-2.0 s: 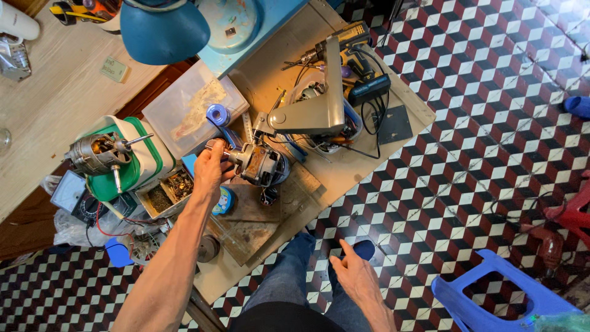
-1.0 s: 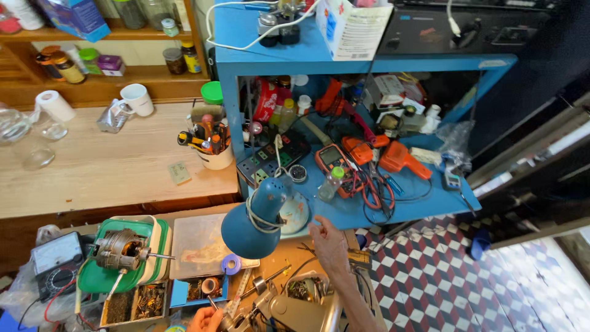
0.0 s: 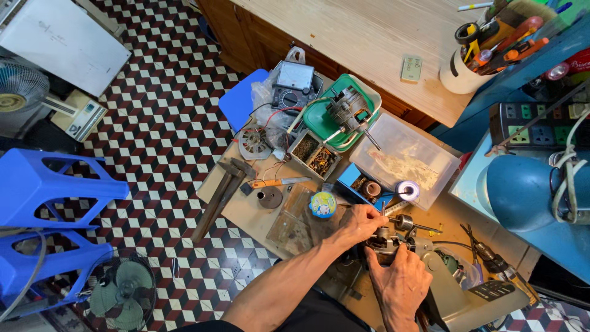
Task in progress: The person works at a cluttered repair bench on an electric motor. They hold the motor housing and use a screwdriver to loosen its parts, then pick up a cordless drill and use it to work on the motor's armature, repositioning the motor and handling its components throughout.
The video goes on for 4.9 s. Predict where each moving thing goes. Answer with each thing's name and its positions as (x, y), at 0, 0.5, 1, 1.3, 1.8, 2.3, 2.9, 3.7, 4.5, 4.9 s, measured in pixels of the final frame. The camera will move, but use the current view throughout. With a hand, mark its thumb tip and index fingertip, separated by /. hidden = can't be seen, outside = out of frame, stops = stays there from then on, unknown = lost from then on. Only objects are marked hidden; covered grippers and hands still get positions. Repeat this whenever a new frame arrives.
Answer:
electric fan motor with attached grey base: (387, 247) (386, 267) (381, 268) (376, 263) (364, 241) (372, 235) (374, 240) (378, 238) stops
left hand: (387, 220)/(379, 222) (386, 232)/(378, 230) (348, 251)/(346, 249) (347, 268)/(340, 262) (347, 254)/(332, 242) (363, 242)/(347, 231) (371, 232)/(354, 236) (374, 245)/(362, 230) (376, 250)/(360, 228) (373, 259)/(360, 239)
right hand: (368, 252)/(403, 243) (371, 286)/(417, 278) outside outside/(480, 331) (415, 291)/(448, 262) (414, 287)/(443, 249) (431, 286)/(436, 259) (443, 278)/(442, 252) (442, 275)/(439, 250) (438, 282)/(438, 249)

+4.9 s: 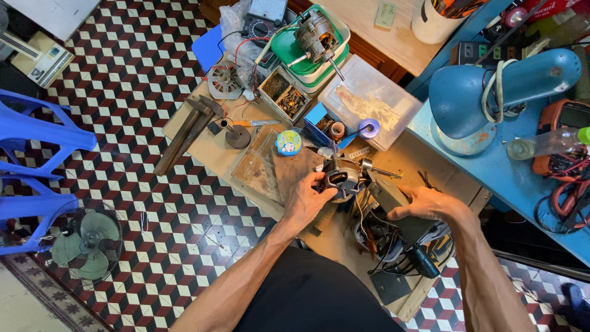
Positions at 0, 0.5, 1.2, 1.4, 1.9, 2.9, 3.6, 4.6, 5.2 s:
electric fan motor with attached grey base: (342, 179) (342, 180) (339, 194) (343, 202) (347, 214) (347, 218) (344, 218) stops
left hand: (334, 191)/(325, 175) (327, 202)/(318, 185) (318, 212)/(319, 199) (314, 179)/(316, 181) (342, 179)/(343, 185) (352, 187)/(345, 194) (347, 190)/(339, 197) (344, 196)/(337, 206) (343, 198)/(338, 206)
right hand: (392, 218)/(397, 194) (378, 228)/(396, 191) (377, 234)/(401, 202) (379, 232)/(409, 213) (325, 213)/(372, 212) (328, 218)/(370, 215) (325, 217)/(368, 216) (323, 225)/(367, 218) (323, 226)/(366, 220)

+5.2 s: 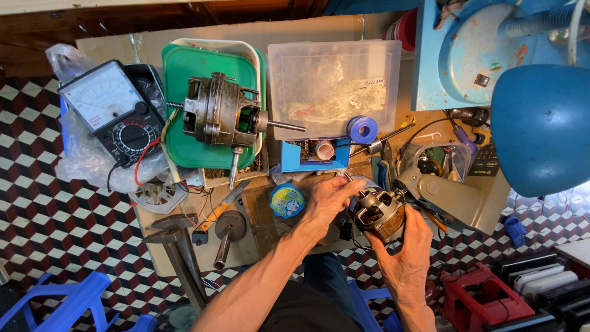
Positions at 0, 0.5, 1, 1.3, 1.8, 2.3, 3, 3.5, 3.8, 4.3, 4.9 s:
left hand: (360, 184)/(359, 189) (353, 188)/(358, 181) (351, 187)/(353, 190) (354, 185)/(353, 188) (355, 180)/(349, 186) (351, 183)/(354, 184) (352, 180)/(348, 188) (350, 180)/(356, 183) (347, 181)/(359, 179) (353, 180)/(346, 189) (352, 179)/(349, 184)

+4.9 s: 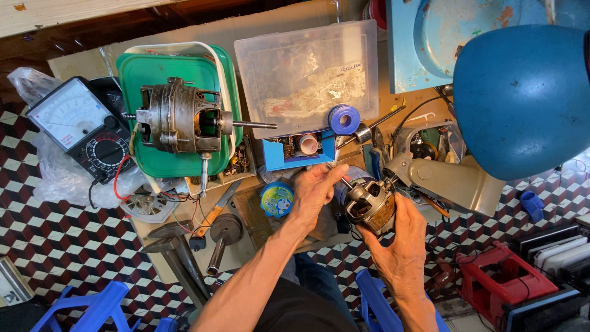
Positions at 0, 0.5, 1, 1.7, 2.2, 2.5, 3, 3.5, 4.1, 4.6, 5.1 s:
electric fan motor with attached grey base: (372, 205) (370, 204) (371, 203) (370, 202) (379, 199) (379, 199) (379, 199) (379, 199) (379, 199) (373, 194) (367, 188)
yellow and black cordless drill: (474, 87) (474, 87) (474, 87) (474, 87) (474, 87) (474, 87) (474, 87) (466, 75) (469, 76) (507, 81) outside
left hand: (344, 169)/(342, 175) (338, 170)/(345, 169) (336, 166)/(340, 168) (332, 152)/(334, 158) (284, 142)/(302, 139) (281, 196)/(263, 177) (291, 229)/(261, 216) (316, 233)/(283, 222) (334, 241)/(301, 227) (381, 214)/(332, 185) (362, 203)/(335, 171)
right hand: (361, 229)/(399, 194) (360, 227)/(397, 192) (359, 227)/(398, 191) (356, 223)/(398, 186) (550, 160)/(528, 152) (508, 113)/(505, 109) (485, 123)/(475, 118) (476, 105)/(466, 108) (456, 117)/(462, 114) (472, 111)/(480, 97) (562, 144)/(579, 134)

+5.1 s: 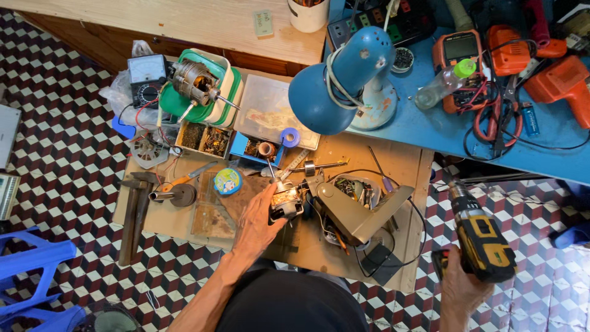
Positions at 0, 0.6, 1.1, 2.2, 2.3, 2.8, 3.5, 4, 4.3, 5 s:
electric fan motor with attached grey base: (286, 201) (286, 204) (292, 199) (304, 229) (305, 230) (299, 217) (304, 231) (289, 216) (290, 211) (290, 210)
yellow and black cordless drill: (482, 242) (464, 309) (391, 292) (444, 257) (443, 255) (470, 275) (468, 283) (441, 270) (415, 277) (384, 269)
left hand: (284, 221)/(272, 183) (292, 228)/(273, 181) (302, 222)/(282, 175) (315, 244)/(289, 208) (317, 248)/(288, 211) (312, 226)/(283, 196) (319, 250)/(288, 213) (294, 215)/(287, 206) (298, 216)/(275, 196) (299, 211)/(279, 191)
right hand: (456, 248)/(472, 246) (445, 309)/(446, 288) (374, 290)/(379, 276) (415, 256)/(413, 244) (415, 256)/(415, 245) (432, 285)/(427, 263) (427, 286)/(424, 266) (412, 283)/(406, 267) (383, 288)/(390, 273) (363, 280)/(366, 273)

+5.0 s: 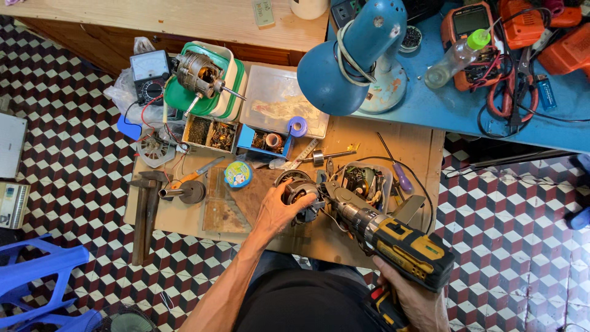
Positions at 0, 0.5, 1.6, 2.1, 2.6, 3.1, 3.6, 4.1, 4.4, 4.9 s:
electric fan motor with attached grey base: (301, 198) (302, 198) (309, 195) (313, 197) (307, 205) (269, 219) (263, 212) (260, 202) (261, 201) (263, 192)
yellow and black cordless drill: (407, 247) (397, 238) (413, 199) (425, 204) (416, 206) (363, 225) (345, 225) (348, 204) (346, 206) (345, 184)
left hand: (311, 199)/(288, 180) (309, 197)/(290, 182) (324, 197)/(290, 182) (283, 192)/(273, 186) (276, 198)/(276, 180) (248, 209)/(247, 192) (232, 208)/(227, 201) (260, 206)/(239, 189) (264, 205)/(245, 187) (263, 197)/(243, 177)
right hand: (381, 264)/(383, 257) (375, 258)/(374, 253) (403, 229)/(413, 216) (408, 228)/(411, 210) (398, 234)/(399, 216) (353, 251)/(351, 232) (334, 251)/(338, 224) (336, 229)/(334, 217) (344, 236)/(336, 222) (329, 209)/(332, 189)

